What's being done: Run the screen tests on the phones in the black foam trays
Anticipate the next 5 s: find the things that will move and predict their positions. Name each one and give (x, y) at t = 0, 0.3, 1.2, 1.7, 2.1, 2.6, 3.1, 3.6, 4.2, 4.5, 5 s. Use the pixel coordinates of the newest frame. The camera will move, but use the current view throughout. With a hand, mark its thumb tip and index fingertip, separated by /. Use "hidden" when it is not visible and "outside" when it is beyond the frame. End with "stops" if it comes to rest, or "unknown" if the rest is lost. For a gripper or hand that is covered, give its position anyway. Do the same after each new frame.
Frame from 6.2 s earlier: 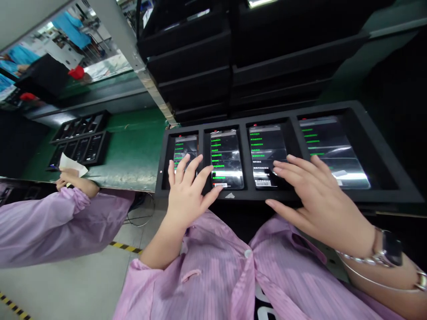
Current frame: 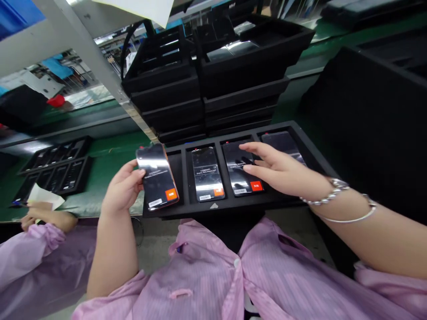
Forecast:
orange-edged smartphone: (157, 176) (168, 180) stops
black smartphone: (242, 167) (240, 164) (247, 160) (251, 157) (242, 163) (243, 168) stops
left hand: (148, 171)/(147, 160) (167, 167)/(157, 151) (206, 162)/(193, 147) unknown
right hand: (247, 163)/(244, 145) (243, 147)/(245, 146) unknown

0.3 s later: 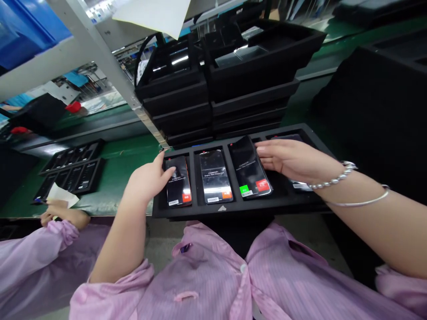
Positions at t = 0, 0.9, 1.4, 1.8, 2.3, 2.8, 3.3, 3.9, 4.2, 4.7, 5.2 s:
black smartphone: (250, 166) (257, 162) (261, 160) (252, 166) (252, 170) stops
left hand: (177, 168)/(167, 153) (215, 163)/(202, 148) unknown

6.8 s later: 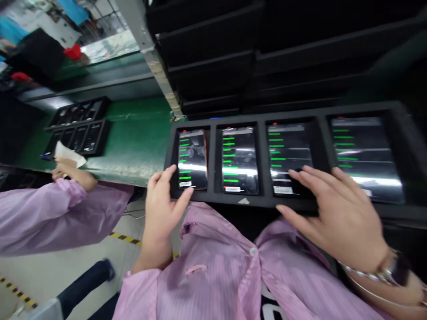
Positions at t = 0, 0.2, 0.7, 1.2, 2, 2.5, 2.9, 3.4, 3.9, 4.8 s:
black foam tray with four slots: (264, 159) (264, 159) (264, 159) (264, 159) (264, 159) (258, 155) (264, 148) (266, 153) stops
orange-edged smartphone: (192, 159) (192, 159) (192, 159) (192, 159) (192, 159) (191, 155) (182, 146) (196, 152) stops
black smartphone: (240, 160) (240, 160) (240, 160) (240, 160) (240, 160) (237, 156) (236, 146) (240, 153) stops
black smartphone: (291, 159) (291, 159) (291, 159) (291, 159) (291, 159) (289, 155) (308, 145) (294, 153) stops
black smartphone: (366, 158) (366, 158) (366, 158) (366, 158) (366, 158) (364, 152) outside (379, 153) (379, 153) (374, 152)
left hand: (191, 189)/(177, 165) (192, 176)/(173, 147) (203, 177)/(178, 143) (203, 175)/(177, 141) (203, 175)/(181, 143) (162, 192)/(155, 178) (149, 186)/(132, 166) (192, 192)/(181, 168) (200, 174)/(193, 156) (166, 183)/(155, 167)
right hand: (284, 205)/(297, 170) (340, 178)/(360, 125) (251, 104)/(265, 116) (345, 162)/(319, 148) (309, 186)/(300, 180) outside unknown

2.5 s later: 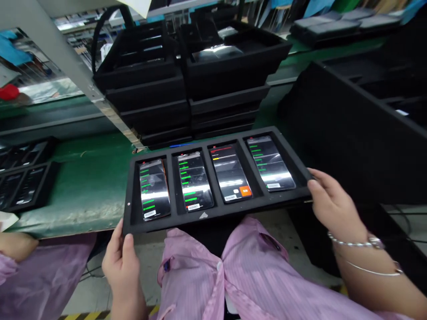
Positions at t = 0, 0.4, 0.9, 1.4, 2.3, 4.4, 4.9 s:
black foam tray with four slots: (210, 176) (212, 170) (213, 175) (213, 175) (212, 175) outside outside
orange-edged smartphone: (154, 188) (146, 181) (156, 185) (156, 185) (154, 186) outside (419, 19)
black smartphone: (194, 180) (192, 172) (195, 179) (195, 179) (194, 180) outside outside
black smartphone: (230, 172) (236, 165) (231, 171) (231, 171) (230, 172) outside outside
black smartphone: (270, 163) (283, 156) (270, 164) (270, 164) (268, 164) outside outside
left hand: (128, 234)/(119, 220) (108, 231)/(88, 214) (157, 225)/(141, 204) (164, 204)/(153, 189) (131, 222)/(117, 208) (216, 165)/(183, 109) unknown

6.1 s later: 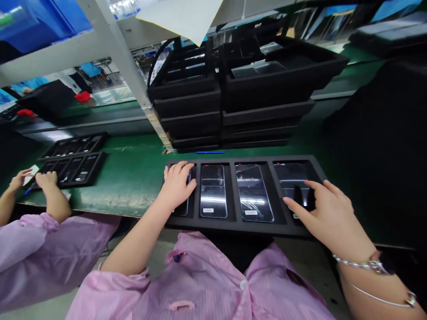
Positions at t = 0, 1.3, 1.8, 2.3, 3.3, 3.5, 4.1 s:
right hand: (286, 199)/(300, 180) (254, 209)/(257, 186) (253, 210)/(259, 185) (264, 212)/(265, 192) (260, 212)/(259, 191) (258, 212)/(257, 196) (264, 212)/(262, 209)

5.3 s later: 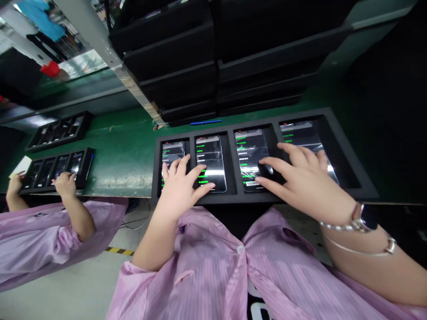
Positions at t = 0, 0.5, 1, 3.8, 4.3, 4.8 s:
blue pen: (206, 122) (206, 122) (206, 122) hidden hidden (354, 267)
left hand: (211, 180)/(204, 163) (202, 176)/(183, 143) (213, 197)/(205, 174) (167, 181)/(154, 167) (172, 192)/(167, 181) (291, 255)/(280, 242)
right hand: (257, 172)/(261, 157) (282, 174)/(287, 141) (268, 193)/(268, 174) unknown

